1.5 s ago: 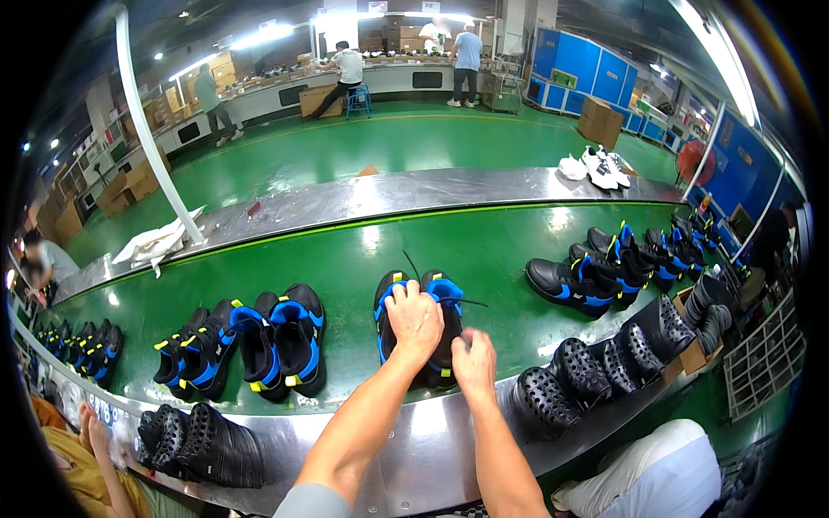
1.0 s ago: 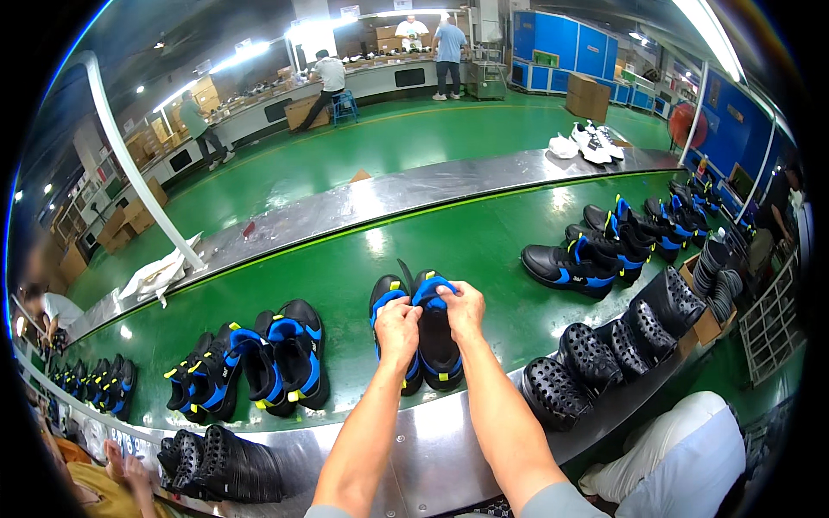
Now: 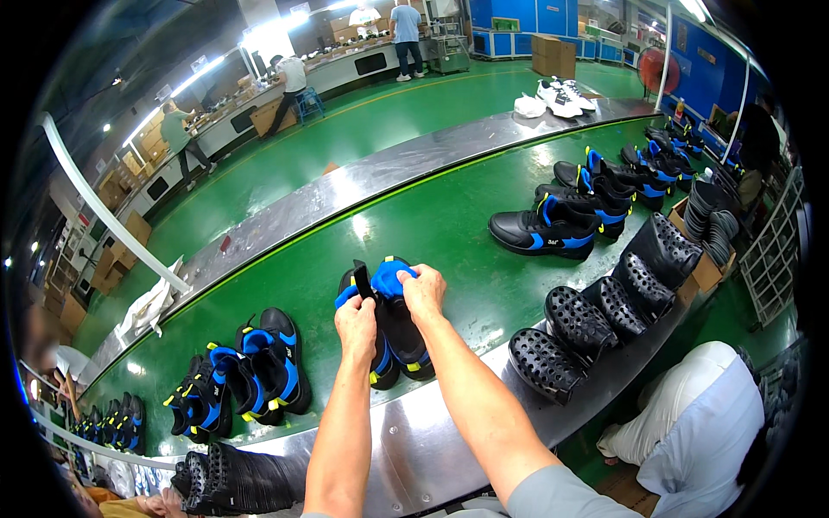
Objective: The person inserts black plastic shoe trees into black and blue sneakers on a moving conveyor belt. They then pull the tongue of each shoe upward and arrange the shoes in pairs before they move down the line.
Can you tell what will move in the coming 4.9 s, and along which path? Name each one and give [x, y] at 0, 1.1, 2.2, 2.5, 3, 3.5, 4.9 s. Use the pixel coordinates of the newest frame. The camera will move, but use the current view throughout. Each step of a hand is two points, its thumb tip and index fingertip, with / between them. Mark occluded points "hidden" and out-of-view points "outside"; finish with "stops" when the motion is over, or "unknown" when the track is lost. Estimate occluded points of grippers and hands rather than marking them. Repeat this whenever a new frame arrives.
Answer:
black and blue sneaker: [403, 317] [404, 309] [407, 302] [407, 303] [401, 298] stops
black plastic shoe tree: hidden hidden [670, 245] [671, 245] [674, 196] [418, 348] hidden
left hand: [369, 299]/[374, 298] [385, 298]/[383, 299] [378, 278]/[372, 282] [378, 283]/[363, 282] [357, 302]/[339, 279] [385, 313]/[382, 305] [378, 335]/[349, 313]
right hand: [401, 273]/[409, 274] [400, 306]/[402, 306] [659, 285]/[682, 283] [679, 253]/[700, 254] [684, 221]/[701, 224] [440, 350]/[479, 341] [430, 264]/[433, 256]

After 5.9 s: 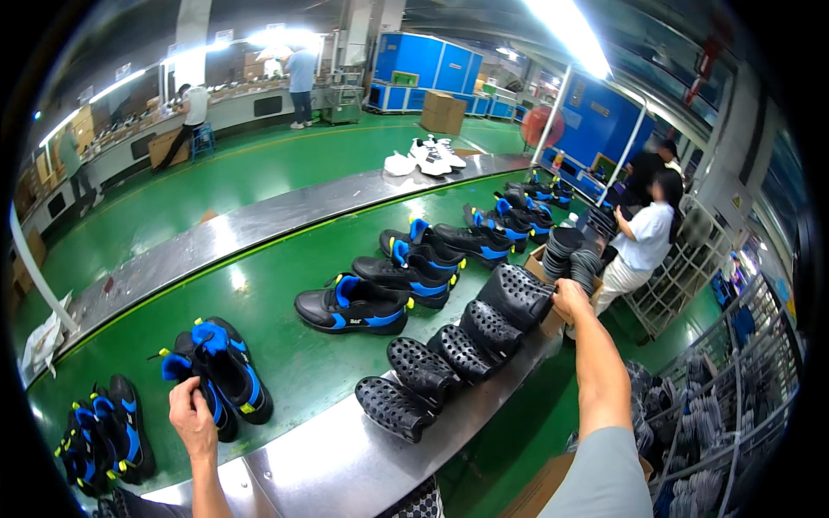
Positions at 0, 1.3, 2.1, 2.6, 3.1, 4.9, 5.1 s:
black and blue sneaker: [203, 392] [203, 392] [203, 392] [223, 387] [215, 389] [247, 475] [250, 480]
black and blue sneaker: [234, 369] [231, 387] [246, 367] [207, 389] stops
left hand: [195, 394]/[195, 382] [228, 360]/[209, 328] [212, 376]/[202, 374] [208, 391]/[200, 382] [211, 394]/[202, 379] [231, 472]/[234, 442] [234, 475]/[239, 446]
right hand: [551, 296]/[557, 287] [250, 381]/[259, 359] [278, 355]/[286, 340] [219, 374]/[209, 359] [217, 344]/[215, 354] [248, 469]/[257, 465] [249, 472]/[262, 465]

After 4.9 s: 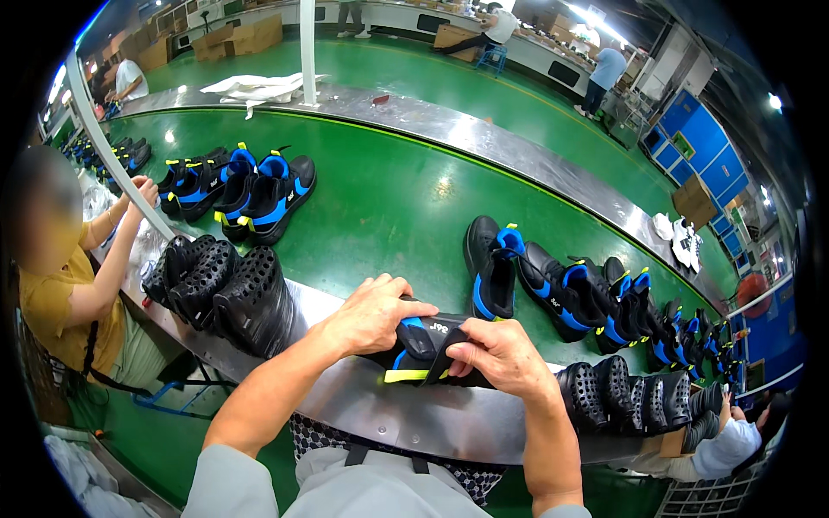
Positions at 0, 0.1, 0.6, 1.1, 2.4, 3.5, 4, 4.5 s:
black and blue sneaker: [427, 350] [424, 357] [417, 376] [423, 371] [387, 235] stops
black and blue sneaker: [492, 268] [492, 268] [492, 268] [492, 268] [459, 268] [442, 272] [439, 270] [441, 263]
left hand: [394, 330]/[430, 312] [394, 334]/[432, 319] [401, 345]/[435, 335] [378, 347]/[420, 328] [450, 250]/[442, 245] [427, 246]/[431, 244] [421, 242]/[411, 240] [418, 274]/[417, 261]
right hand: [451, 350]/[459, 353] [446, 353]/[460, 356] [424, 365]/[440, 372] [439, 327]/[452, 334] [473, 252]/[475, 239] [449, 269]/[442, 254] [454, 276]/[438, 269] [443, 277]/[439, 248]

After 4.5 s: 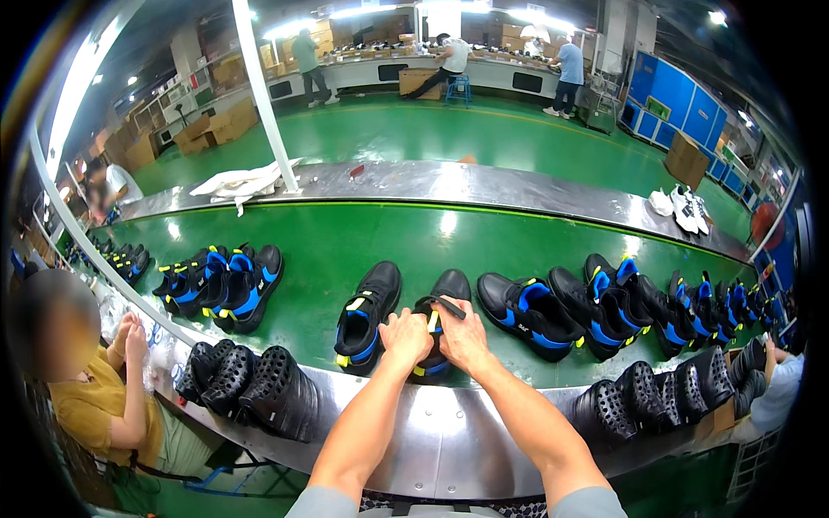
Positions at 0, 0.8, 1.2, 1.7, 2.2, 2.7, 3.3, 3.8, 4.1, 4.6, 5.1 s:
black and blue sneaker: [440, 321] [445, 319] [441, 315] [436, 319] [437, 320] [419, 311] [403, 314] stops
black and blue sneaker: [586, 312] [586, 312] [586, 312] [586, 312] [586, 312] [586, 312] [553, 311] [539, 325] [549, 325] [540, 325] [537, 326]
left hand: [424, 336]/[421, 323] [438, 328]/[448, 318] [430, 351]/[431, 336] [428, 340]/[417, 346] [418, 334]/[406, 342] [435, 330]/[421, 323] [504, 318]/[507, 298] [555, 300]/[555, 297] [537, 271]/[533, 268] [513, 281]/[511, 277] [533, 293]/[530, 278]
right hand: [447, 333]/[436, 307] [442, 336]/[453, 344] [428, 353]/[442, 335] [455, 304]/[450, 317] [434, 333]/[430, 344] [508, 299]/[509, 305] [536, 324]/[541, 323] [545, 332]/[545, 334] [557, 331]/[559, 332] [553, 280]/[553, 290] [546, 278]/[548, 288]

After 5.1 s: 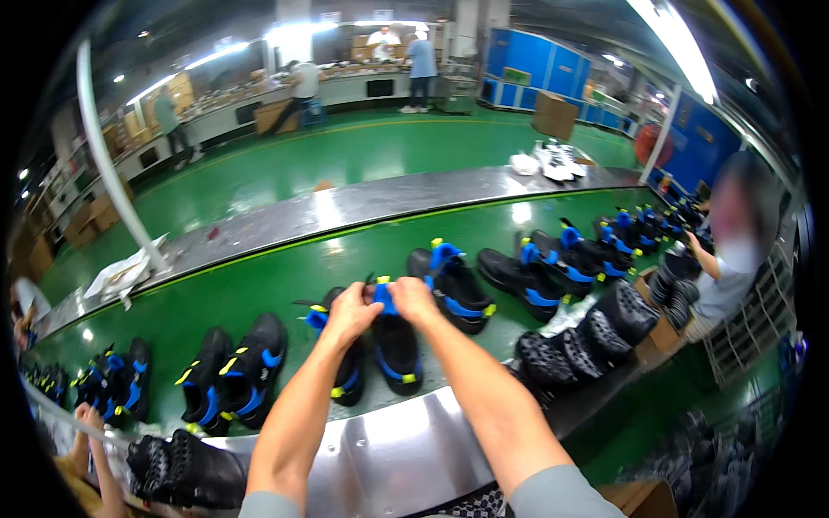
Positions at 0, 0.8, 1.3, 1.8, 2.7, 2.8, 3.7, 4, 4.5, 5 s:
black plastic shoe tree: [627, 310] [625, 306] [456, 326] [359, 366] hidden hidden hidden hidden hidden hidden
black plastic shoe tree: hidden hidden hidden hidden hidden hidden [626, 304] [625, 305] [506, 310] [415, 352]
left hand: [375, 305]/[369, 291] [372, 294]/[371, 277] [437, 332]/[410, 272] [312, 332]/[285, 318] [336, 324]/[333, 320] [331, 325]/[327, 311] [324, 334]/[329, 325] [349, 338]/[356, 332] [460, 294]/[426, 265] [372, 316]/[352, 292]
right hand: [387, 285]/[395, 293] [639, 316]/[651, 311] [501, 336]/[501, 339] [366, 374]/[399, 383] [343, 354]/[345, 354] [333, 348]/[338, 347] [650, 304]/[659, 302] [646, 307]/[654, 304] [546, 309]/[540, 317] [420, 346]/[455, 352]

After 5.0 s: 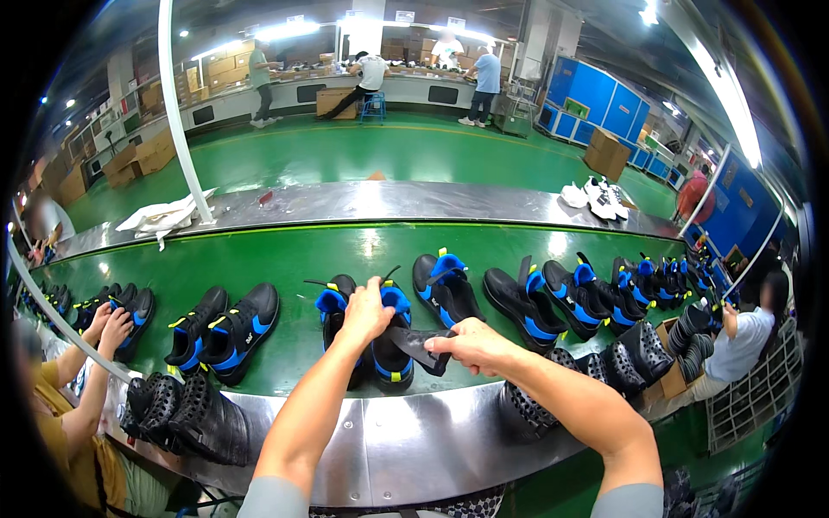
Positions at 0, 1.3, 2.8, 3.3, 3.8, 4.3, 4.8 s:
black and blue sneaker: [339, 324] [328, 321] [308, 328] stops
black and blue sneaker: [392, 337] [369, 329] [347, 327] stops
black and blue sneaker: [447, 293] [447, 293] [447, 293] [447, 293] [447, 293] [430, 315] [432, 320]
black plastic shoe tree: hidden hidden hidden [651, 351] [522, 354] [462, 339] hidden
left hand: [389, 307]/[376, 280] [338, 369]/[330, 358] [393, 409]/[393, 407] [394, 405]/[395, 403] [500, 335]/[476, 294] [427, 314]/[405, 300] [431, 295]/[428, 293]
right hand: [426, 343]/[457, 357] [379, 335]/[386, 335] [599, 259]/[599, 261] [663, 359]/[673, 364] [555, 350]/[563, 365] [475, 338]/[500, 345] [435, 328]/[444, 322]

